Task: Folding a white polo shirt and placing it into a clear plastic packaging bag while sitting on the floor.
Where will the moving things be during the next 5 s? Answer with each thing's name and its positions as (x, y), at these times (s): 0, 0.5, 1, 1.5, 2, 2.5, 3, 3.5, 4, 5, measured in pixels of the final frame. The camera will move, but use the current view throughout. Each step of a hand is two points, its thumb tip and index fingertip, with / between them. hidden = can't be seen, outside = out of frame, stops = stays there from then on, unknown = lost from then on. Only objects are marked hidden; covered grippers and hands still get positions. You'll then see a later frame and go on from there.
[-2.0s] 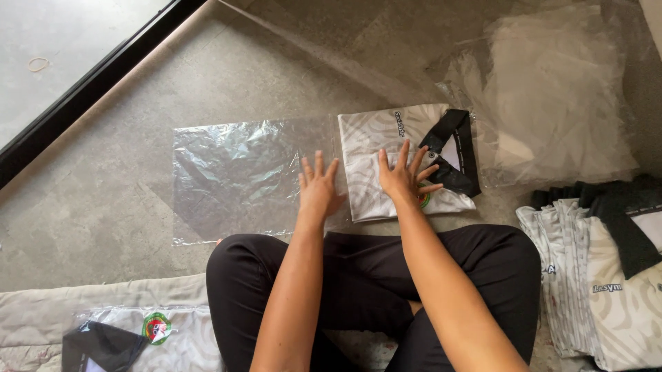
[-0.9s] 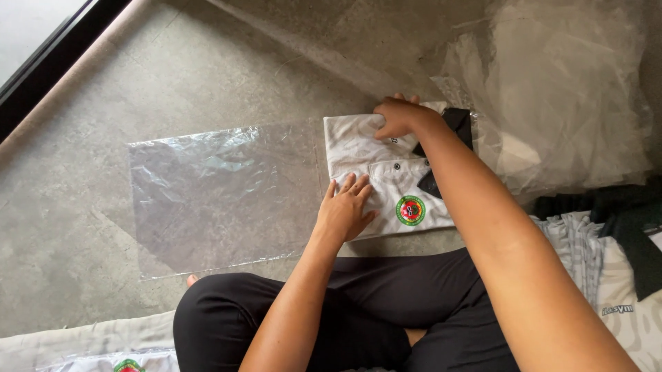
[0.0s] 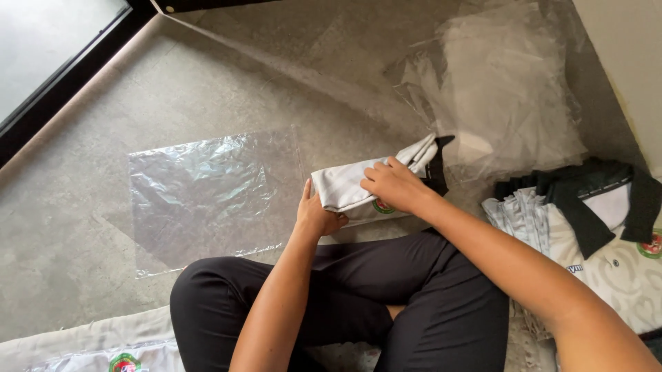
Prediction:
white polo shirt with black collar: (380, 186) (387, 192) (391, 196) (388, 195) (387, 192) (383, 194) (383, 189) (384, 182) (374, 170) (370, 182)
left hand: (346, 221)/(337, 192) (342, 224)/(334, 196) (338, 207)/(327, 194) (355, 220)/(358, 184) (355, 222)/(357, 186) (346, 216)/(346, 184) (340, 231)/(349, 207) (343, 204)/(343, 195) (323, 172)/(325, 165) (282, 155)/(286, 161)
right hand: (381, 191)/(373, 185) (387, 218)/(381, 210) (389, 217)/(385, 210) (372, 190)/(372, 173) (371, 203)/(374, 172) (387, 175)/(397, 153) (380, 186)/(378, 163) (376, 218)/(369, 173) (390, 178)/(362, 164) (394, 185)/(369, 180)

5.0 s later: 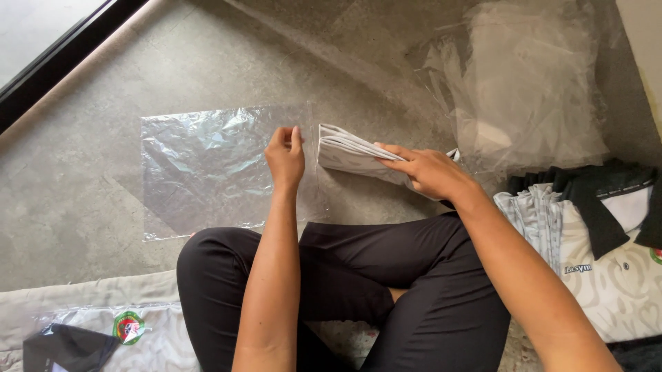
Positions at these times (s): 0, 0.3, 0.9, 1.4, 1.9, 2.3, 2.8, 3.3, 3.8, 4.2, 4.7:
white polo shirt with black collar: (385, 163) (385, 161) (386, 152) (379, 148) (372, 157) (369, 156) (368, 157) (363, 156) (358, 160) (359, 157) (353, 159)
clear plastic packaging bag: (228, 172) (228, 172) (234, 167) (235, 156) (234, 157) (242, 154) (251, 160) (266, 148) (283, 154) (274, 153) (285, 146)
left hand: (296, 129)/(299, 136) (317, 164)/(309, 160) (310, 154)/(303, 150) (306, 135)/(306, 137) (306, 138)/(309, 124) (310, 137)/(309, 117) (322, 150)/(324, 129) (344, 154)/(348, 130) (369, 171)/(375, 148) (355, 153)/(352, 125) (377, 172)/(387, 150)
right hand: (409, 169)/(383, 162) (410, 169)/(383, 160) (411, 166)/(385, 155) (401, 164)/(375, 152) (389, 170)/(365, 162) (389, 170)/(365, 163) (380, 168)/(357, 162) (386, 167)/(362, 163) (381, 176)/(380, 181) (382, 172)/(366, 167) (380, 166)/(381, 171)

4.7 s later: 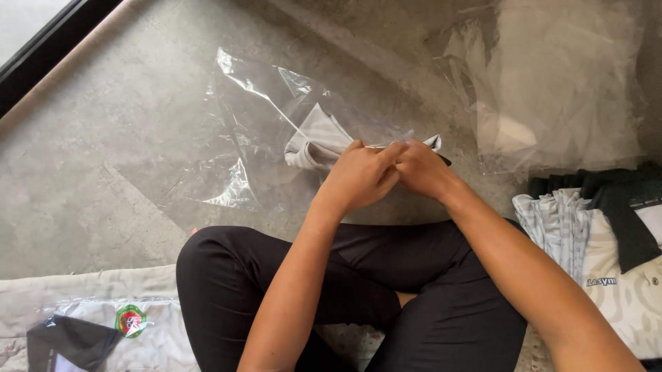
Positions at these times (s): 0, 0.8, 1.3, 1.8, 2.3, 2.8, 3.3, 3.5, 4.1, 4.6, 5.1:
white polo shirt with black collar: (365, 153) (371, 154) (372, 153) (371, 152) (375, 154) (377, 155) (375, 153) (372, 151) (369, 158) (356, 174) (360, 177)
clear plastic packaging bag: (293, 143) (299, 137) (304, 135) (311, 134) (322, 139) (316, 141) (310, 142) (303, 139) (313, 145) (330, 162) (332, 164)
left hand: (391, 171)/(404, 147) (398, 168)/(404, 137) (387, 161)/(390, 128) (410, 162)/(402, 142) (238, 120)/(230, 114) (222, 135)/(216, 138) (216, 115)/(197, 115) (325, 118)/(309, 102) (395, 159)/(385, 153) (428, 173)/(418, 167) (431, 176)/(425, 170)
right hand: (394, 161)/(394, 166) (393, 167)/(396, 171) (397, 169)/(395, 168) (383, 165)/(376, 164) (392, 168)/(372, 164) (407, 184)/(375, 166) (391, 175)/(395, 176) (383, 167)/(371, 167) (383, 166)/(390, 171) (380, 168)/(381, 165) (393, 170)/(390, 162)

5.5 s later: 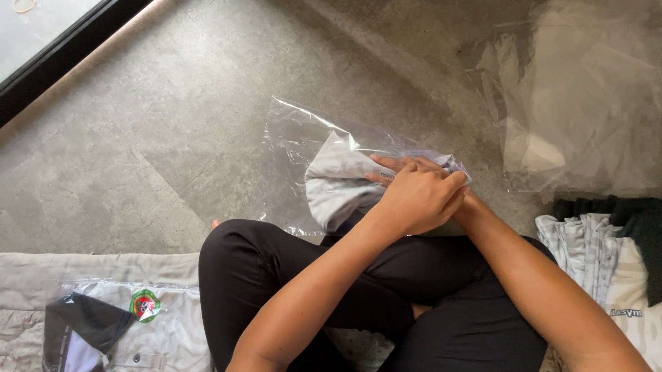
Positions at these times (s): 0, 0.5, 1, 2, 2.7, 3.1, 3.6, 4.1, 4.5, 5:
white polo shirt with black collar: (383, 186) (384, 188) (386, 180) (380, 175) (394, 140) (391, 140) (397, 140) (400, 152) (397, 147) (392, 137)
clear plastic packaging bag: (360, 175) (360, 177) (364, 175) (354, 170) (383, 108) (390, 108) (394, 107) (398, 124) (397, 122) (391, 111)
left hand: (460, 192)/(452, 184) (459, 192)/(451, 184) (477, 203)/(455, 194) (379, 212)/(374, 214) (340, 152)/(338, 139) (327, 146)/(324, 148) (385, 182)/(389, 170) (401, 186)/(403, 178) (404, 191)/(404, 182) (399, 193)/(401, 181)
right hand: (413, 183)/(408, 171) (401, 182)/(389, 157) (401, 175)/(392, 151) (375, 126)/(377, 110) (440, 111)/(445, 114) (445, 121)/(451, 132) (415, 193)/(413, 197) (387, 203)/(391, 168) (372, 162)/(385, 134) (366, 159)/(371, 129)

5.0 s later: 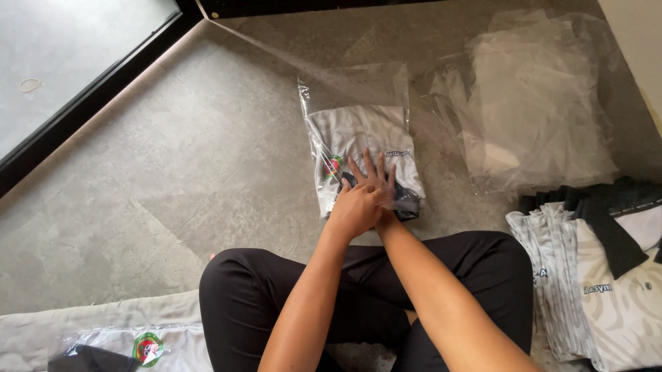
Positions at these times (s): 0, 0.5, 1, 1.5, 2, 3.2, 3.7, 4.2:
white polo shirt with black collar: (364, 161) (360, 146) (359, 135) (359, 131) (362, 129) (361, 131) (368, 144) (365, 139)
clear plastic packaging bag: (359, 138) (358, 140) (359, 137) (358, 131) (362, 134) (360, 141) (368, 163) (366, 160)
left hand: (377, 208)/(378, 198) (382, 199)/(380, 194) (389, 196)/(388, 193) (395, 190)/(390, 188) (393, 193)/(391, 191) (389, 188)/(390, 186) (334, 182)/(326, 181) (314, 204)/(314, 206)
right hand: (345, 184)/(345, 157) (339, 163)/(346, 143) (339, 147)/(345, 127) (340, 143)/(346, 124) (349, 157)/(359, 134) (342, 183)/(347, 160) (415, 216)/(419, 227) (420, 181)/(424, 187)

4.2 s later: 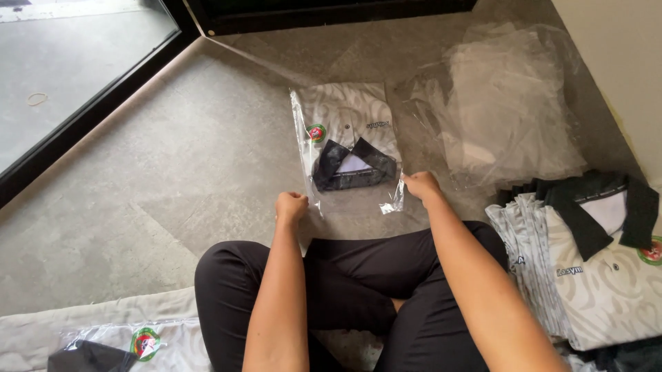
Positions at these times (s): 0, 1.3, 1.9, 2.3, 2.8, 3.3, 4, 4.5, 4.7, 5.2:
left hand: (304, 199)/(304, 201) (351, 167)/(341, 145) (345, 154)/(327, 146) (349, 126)/(334, 106) (350, 127)/(334, 108) (348, 126)/(332, 108) (347, 131)/(332, 113) (344, 128)/(328, 112) (322, 113)/(308, 97) (307, 182)/(300, 193)
right hand: (404, 177)/(408, 183) (356, 152)/(369, 135) (357, 143)/(369, 133) (353, 124)/(364, 102) (352, 124)/(363, 105) (351, 126)/(362, 106) (350, 131)/(361, 109) (351, 130)/(358, 114) (380, 103)/(369, 100) (409, 161)/(418, 155)

